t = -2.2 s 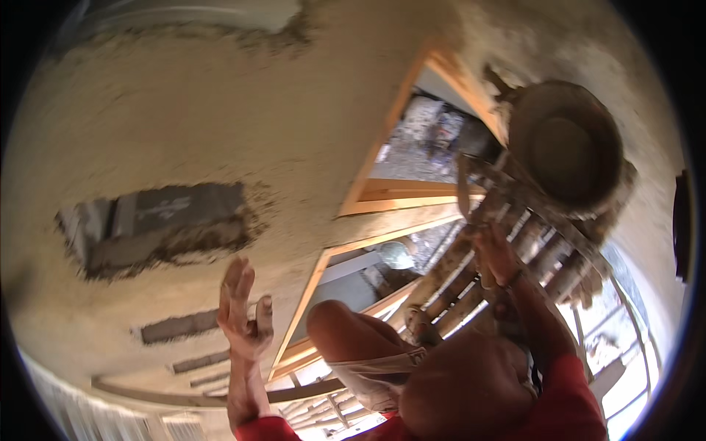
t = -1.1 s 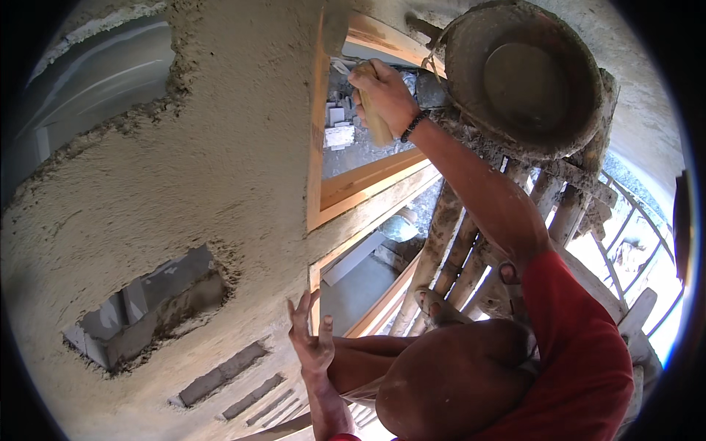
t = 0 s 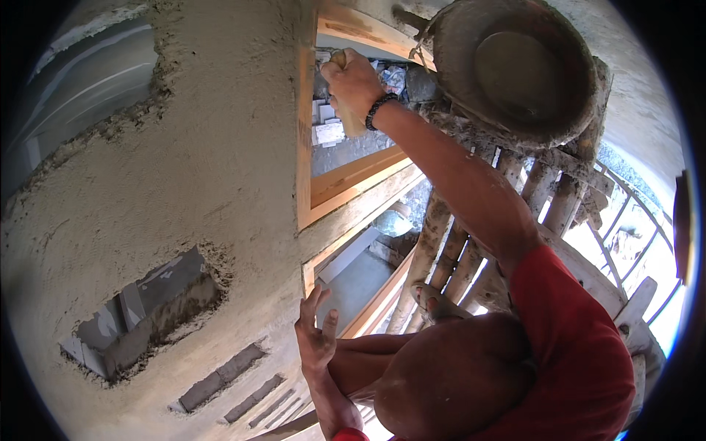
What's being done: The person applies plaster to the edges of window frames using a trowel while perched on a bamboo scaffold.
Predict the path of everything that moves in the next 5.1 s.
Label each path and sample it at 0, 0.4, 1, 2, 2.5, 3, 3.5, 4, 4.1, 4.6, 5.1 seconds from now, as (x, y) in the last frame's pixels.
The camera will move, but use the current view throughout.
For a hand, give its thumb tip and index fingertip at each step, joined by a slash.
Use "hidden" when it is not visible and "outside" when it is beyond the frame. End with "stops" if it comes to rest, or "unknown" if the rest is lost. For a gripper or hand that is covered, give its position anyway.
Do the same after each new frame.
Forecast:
steel trowel with wooden handle: (320, 51) (332, 51) (320, 39) (318, 42) (316, 38) (326, 38) (318, 40) (320, 40) (320, 40) (324, 37) (317, 33)
left hand: (336, 310)/(316, 286) (335, 320)/(317, 300) stops
right hand: (323, 67)/(330, 69) (334, 70)/(340, 72) (318, 58)/(325, 62) (317, 59)/(324, 63) (317, 57)/(324, 63) (325, 58)/(330, 62) (314, 59)/(320, 63) (316, 58)/(325, 62) (316, 58)/(326, 63) (325, 52)/(330, 54) (315, 49)/(319, 56)

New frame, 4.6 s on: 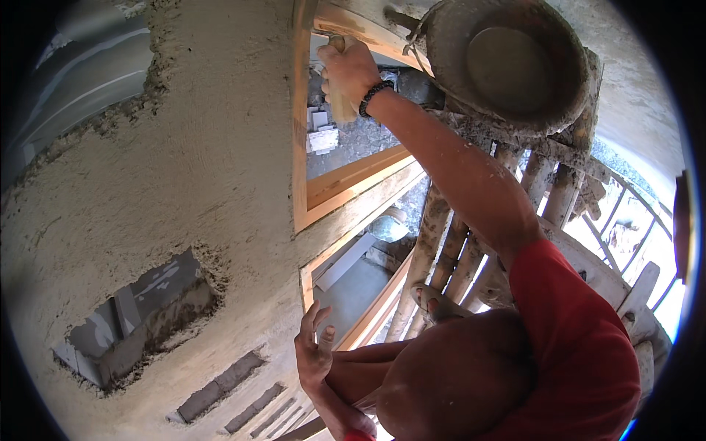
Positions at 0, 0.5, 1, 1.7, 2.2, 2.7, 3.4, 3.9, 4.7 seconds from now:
steel trowel with wooden handle: (320, 35) (313, 31) (320, 37) (312, 55) (309, 55) (315, 68) (311, 82) (321, 81) (309, 104)
right hand: (321, 50)/(325, 53) (311, 47)/(315, 54) (320, 54)/(324, 61) (309, 75)/(317, 79) (307, 73)/(322, 74) (315, 91)/(324, 92) (310, 101)/(318, 101) (318, 99)/(331, 100) (310, 125)/(318, 125)

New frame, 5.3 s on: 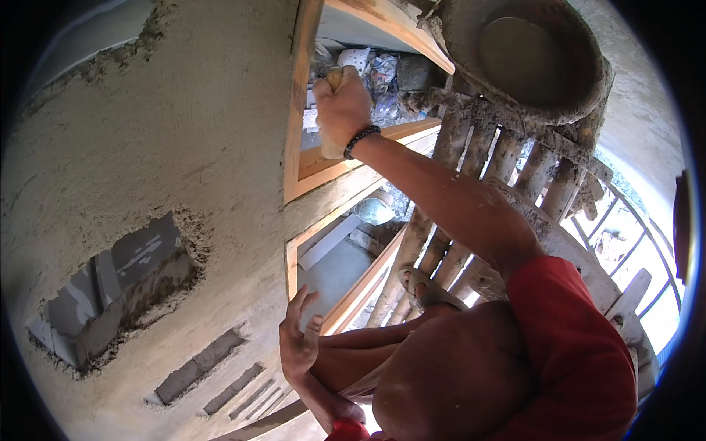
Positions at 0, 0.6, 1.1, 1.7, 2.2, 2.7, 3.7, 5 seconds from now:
steel trowel with wooden handle: (317, 66) (311, 89) (306, 92) (313, 108) (305, 116) (307, 119) (316, 124) (302, 151)
left hand: (321, 315)/(302, 289) (320, 323)/(301, 295) (319, 323)/(301, 295) (321, 329)/(302, 299) stops
right hand: (316, 85)/(331, 84) (309, 112)/(320, 114) (306, 113)/(321, 110) (312, 131)/(324, 129) (306, 139)/(315, 138) (307, 142)/(318, 141) (317, 146)/(327, 144) (306, 167)/(317, 161)

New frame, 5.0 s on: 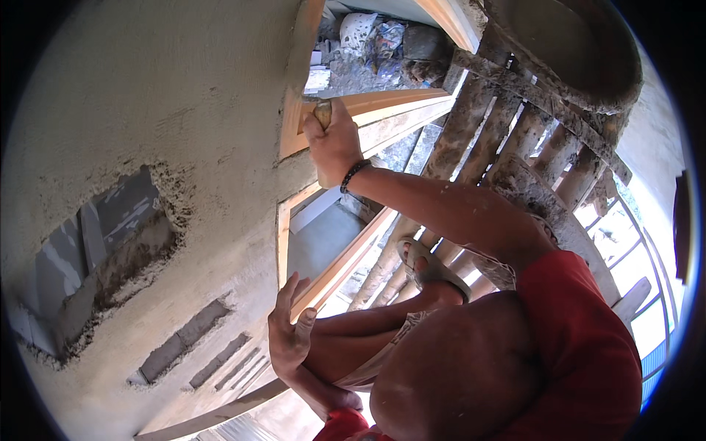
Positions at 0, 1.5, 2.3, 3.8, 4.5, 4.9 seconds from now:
steel trowel with wooden handle: (306, 99) outside outside (305, 16) (307, 17) (325, 27)
left hand: (317, 311)/(294, 275) (471, 178)/(435, 168) (454, 184)/(417, 180) (454, 184)/(416, 180) unknown
right hand: (309, 117)/(321, 112) (410, 6)/outside (359, 4)/outside (350, 26)/(339, 15) (344, 26)/(334, 14) (355, 25)/(342, 16)

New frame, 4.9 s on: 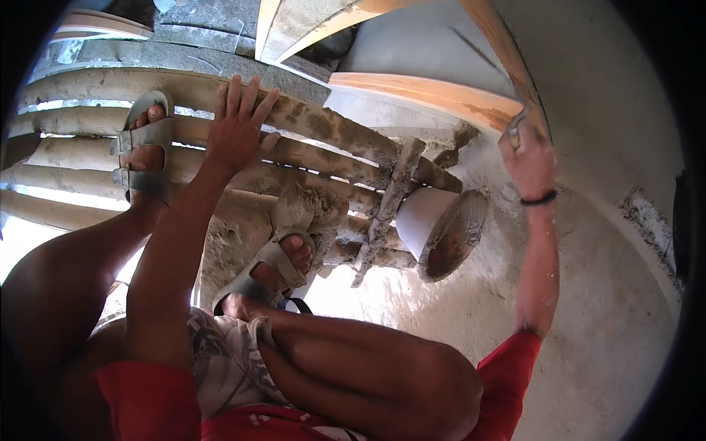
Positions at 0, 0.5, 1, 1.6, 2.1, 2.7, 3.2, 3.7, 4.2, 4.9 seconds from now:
steel trowel with wooden handle: (518, 107) (535, 104) (530, 99) (525, 104) (531, 94) (520, 104) (530, 96) (529, 111) (529, 96) (542, 173)
right hand: (507, 129)/(518, 127) (506, 117)/(516, 115) (503, 111)/(516, 113) (496, 123)/(507, 122) (502, 112)/(516, 113) (500, 131)/(514, 127) (503, 116)/(516, 118) (505, 131)/(517, 132) (502, 113)/(517, 113) (522, 184)/(532, 190)

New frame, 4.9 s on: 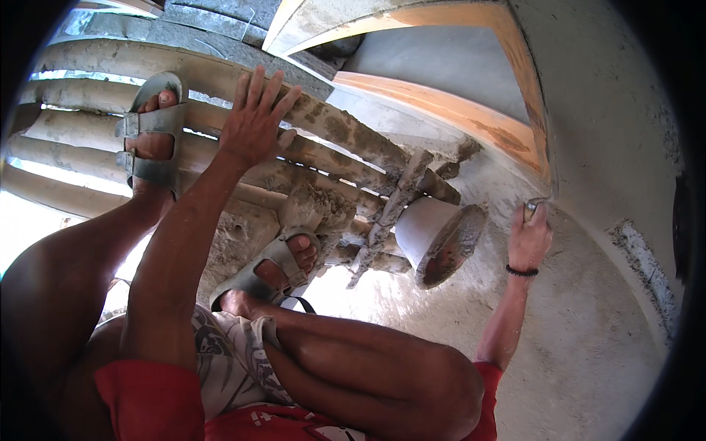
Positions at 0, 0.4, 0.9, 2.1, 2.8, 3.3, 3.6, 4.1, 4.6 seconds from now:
steel trowel with wooden handle: (543, 195) (548, 152) (537, 147) (543, 186) (552, 172) (546, 205) (550, 195) (550, 192) (545, 191)
right hand: (523, 204)/(531, 210) (525, 161)/(534, 165) (520, 165)/(531, 166) (522, 192)/(530, 196) (531, 179)/(538, 181) (528, 211)/(533, 211) (534, 198)/(538, 200) (533, 196)/(538, 196) (525, 198)/(531, 198)

